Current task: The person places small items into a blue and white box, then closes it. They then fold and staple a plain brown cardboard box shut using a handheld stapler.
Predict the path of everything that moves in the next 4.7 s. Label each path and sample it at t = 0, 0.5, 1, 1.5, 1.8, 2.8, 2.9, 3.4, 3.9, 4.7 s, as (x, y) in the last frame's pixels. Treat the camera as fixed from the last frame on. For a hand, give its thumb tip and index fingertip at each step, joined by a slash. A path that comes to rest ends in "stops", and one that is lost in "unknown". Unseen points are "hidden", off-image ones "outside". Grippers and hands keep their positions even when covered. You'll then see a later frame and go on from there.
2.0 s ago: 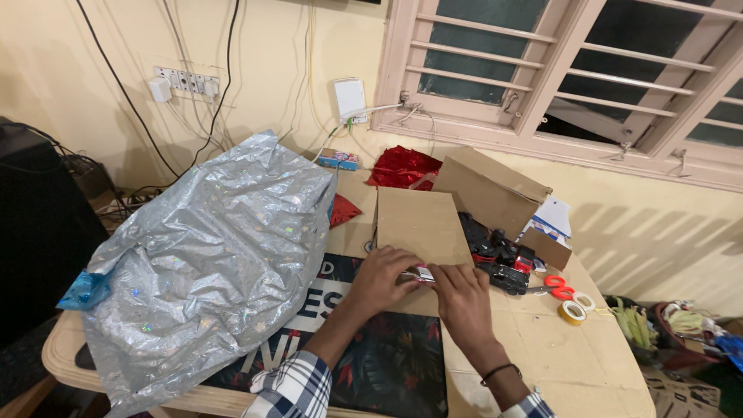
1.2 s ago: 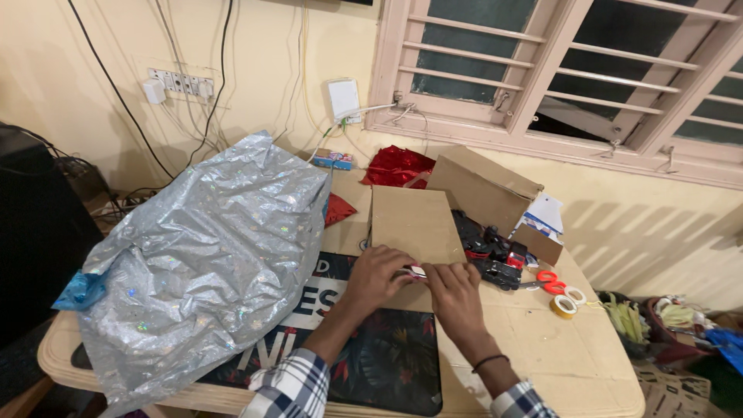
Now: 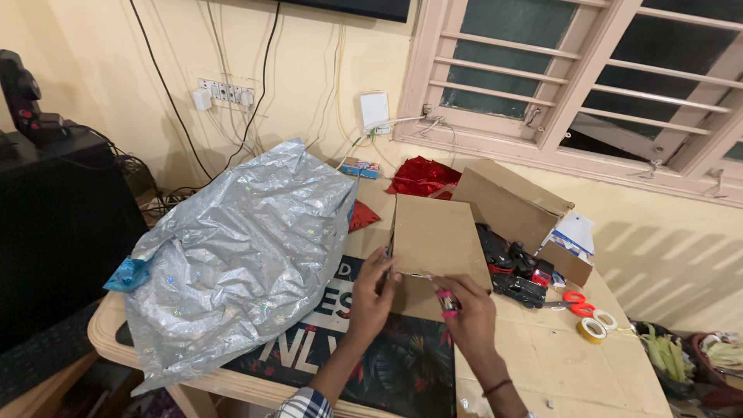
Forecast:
plain brown cardboard box: (437, 248) (435, 244) (430, 238) (427, 238) (427, 237) (430, 235) (429, 235) (430, 236) (428, 236) (434, 243)
small pink stapler: (447, 303) (440, 289) (450, 285) (450, 274) (443, 274) (433, 270) (431, 269) (428, 272) (427, 275) (465, 291)
left hand: (397, 272)/(397, 255) (407, 276)/(410, 271) (423, 274)/(422, 269) (423, 274)/(419, 273) (423, 274)/(421, 272) (428, 284)/(422, 269) (427, 292)/(418, 258) (427, 285)/(428, 262) (424, 280)/(428, 263) (424, 285)/(421, 279)
right hand: (442, 295)/(438, 279) (445, 290)/(431, 274) (439, 279)/(438, 265) (446, 287)/(454, 259) (445, 284)/(445, 257) (440, 281)/(439, 263) (443, 283)/(438, 263) (450, 286)/(435, 265) (441, 286)/(435, 267) (463, 307)/(465, 294)

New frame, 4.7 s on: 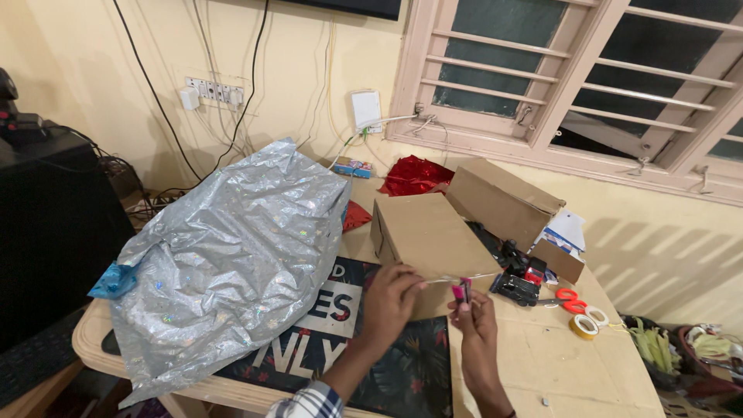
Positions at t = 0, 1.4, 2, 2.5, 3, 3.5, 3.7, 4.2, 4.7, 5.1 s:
plain brown cardboard box: (431, 244) (428, 241) (430, 241) (436, 246) (436, 245) (431, 243) (425, 237) stops
small pink stapler: (462, 291) (430, 279) (431, 284) (488, 297) (496, 309) (475, 294) (478, 281) (478, 293) (460, 301) (449, 295)
left hand: (421, 287)/(418, 281) (432, 300)/(417, 264) (434, 291)/(430, 277) (430, 293)/(430, 276) (440, 293)/(439, 279) (419, 285)/(431, 272) (431, 290)/(436, 265) (443, 287)/(440, 268) (440, 281)/(439, 268) (413, 253)/(412, 245)
right hand: (461, 308)/(462, 295) (449, 290)/(434, 272) (452, 292)/(437, 278) (489, 309)/(493, 291) (476, 303)/(472, 299) (457, 292)/(467, 270) (460, 278)/(469, 255) (463, 289)/(475, 266) (448, 300)/(445, 291) (432, 294)/(439, 292)

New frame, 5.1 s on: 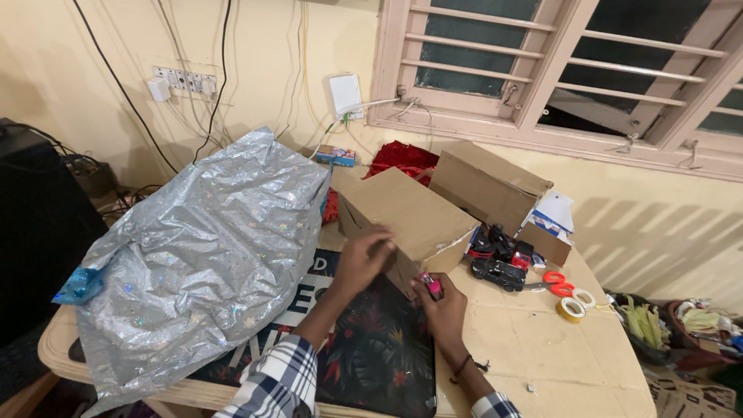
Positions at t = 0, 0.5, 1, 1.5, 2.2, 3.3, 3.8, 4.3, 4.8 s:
small pink stapler: (432, 284) (438, 280) (442, 284) (454, 292) (447, 290) (464, 291) (479, 282) (458, 293) (457, 295)
left hand: (392, 244)/(392, 235) (384, 262)/(378, 234) (386, 261)/(382, 243) (397, 272)/(398, 259) (351, 247)/(327, 230) (383, 265)/(380, 249) (372, 270)/(368, 259) (342, 299)/(337, 285) (333, 295)/(327, 279)
right hand: (414, 284)/(421, 282) (424, 278)/(434, 273) (428, 279)/(438, 275) (439, 285)/(444, 282) (438, 287)/(446, 270) (454, 289)/(470, 280) (469, 287)/(483, 274) (461, 303)/(467, 289) (459, 287)/(468, 270)

